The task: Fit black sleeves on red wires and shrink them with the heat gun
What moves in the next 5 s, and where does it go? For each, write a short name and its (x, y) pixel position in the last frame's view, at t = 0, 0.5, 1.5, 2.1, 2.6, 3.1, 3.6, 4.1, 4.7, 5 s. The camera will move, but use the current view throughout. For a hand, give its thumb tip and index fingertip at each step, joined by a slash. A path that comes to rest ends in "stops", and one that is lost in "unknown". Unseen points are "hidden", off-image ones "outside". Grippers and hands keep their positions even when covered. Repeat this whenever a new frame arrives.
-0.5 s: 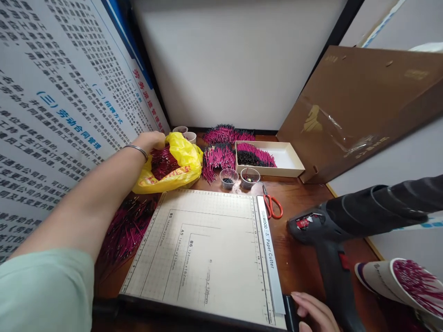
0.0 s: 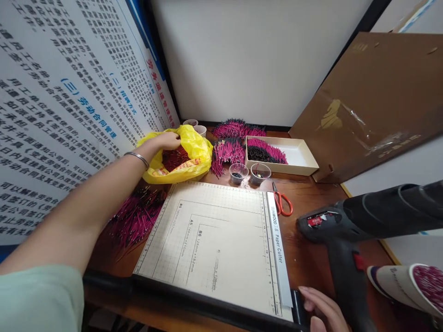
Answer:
left hand: (183, 144)/(180, 142) (190, 143)/(184, 141) (131, 204)/(130, 201) (135, 201)/(126, 200) (127, 199)/(122, 199) unknown

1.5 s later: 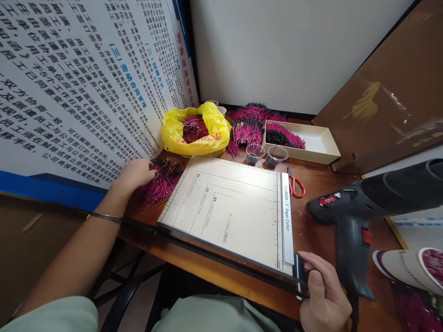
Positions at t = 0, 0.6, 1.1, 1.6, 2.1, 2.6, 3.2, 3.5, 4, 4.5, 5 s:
bunch of red wires with black sleeves: hidden hidden hidden hidden hidden hidden (235, 216) (238, 221) (240, 223) stops
right hand: (312, 268)/(299, 256) (312, 268)/(296, 256) (311, 267)/(296, 255) (311, 267)/(296, 255) (309, 266)/(296, 255) (309, 266)/(295, 255) (282, 248)/(288, 237) (262, 238)/(260, 228) (260, 229)/(256, 229) (262, 230)/(258, 229) (260, 232)/(257, 232)

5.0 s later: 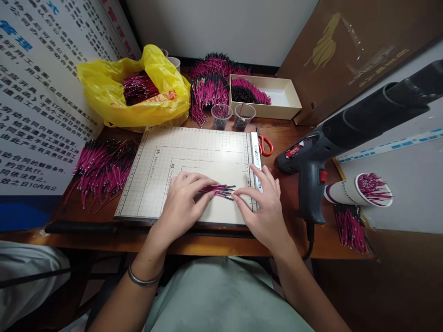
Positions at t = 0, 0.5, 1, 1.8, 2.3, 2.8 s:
left hand: (213, 190)/(218, 185) (213, 187)/(217, 187) (217, 190)/(220, 190) (210, 185)/(214, 188) (212, 189)/(215, 194) (210, 185)/(213, 187)

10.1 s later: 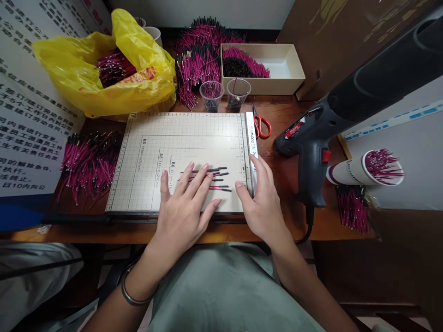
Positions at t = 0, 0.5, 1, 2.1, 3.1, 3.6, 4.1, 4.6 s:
bunch of red wires with black sleeves: (206, 178) (207, 177) (210, 177) (222, 176) (234, 176) (233, 176) (236, 176) (233, 175)
left hand: (216, 197)/(219, 169) (223, 195)/(224, 170) (227, 197)/(228, 166) (235, 202)/(225, 175) (237, 196)/(242, 161) (245, 194)/(247, 169) (237, 195)/(240, 164) (244, 195)/(245, 167)
right hand: (239, 181)/(246, 155) (237, 182)/(237, 159) (238, 183)/(235, 162) (251, 184)/(247, 160) (253, 187)/(247, 158) (251, 187)/(244, 160) stops

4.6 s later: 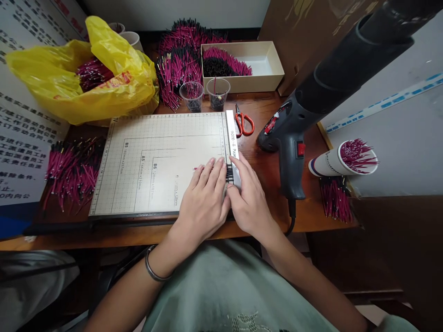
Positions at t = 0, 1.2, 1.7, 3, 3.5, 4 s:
left hand: (225, 191)/(226, 164) (225, 203)/(223, 176) (228, 204)/(223, 175) (225, 219)/(224, 178) (227, 222)/(225, 179) (234, 227)/(228, 178)
right hand: (230, 183)/(224, 158) (228, 167)/(221, 167) (228, 170)/(222, 170) (229, 173)/(224, 172) (231, 165)/(226, 154) (231, 174)/(227, 152)

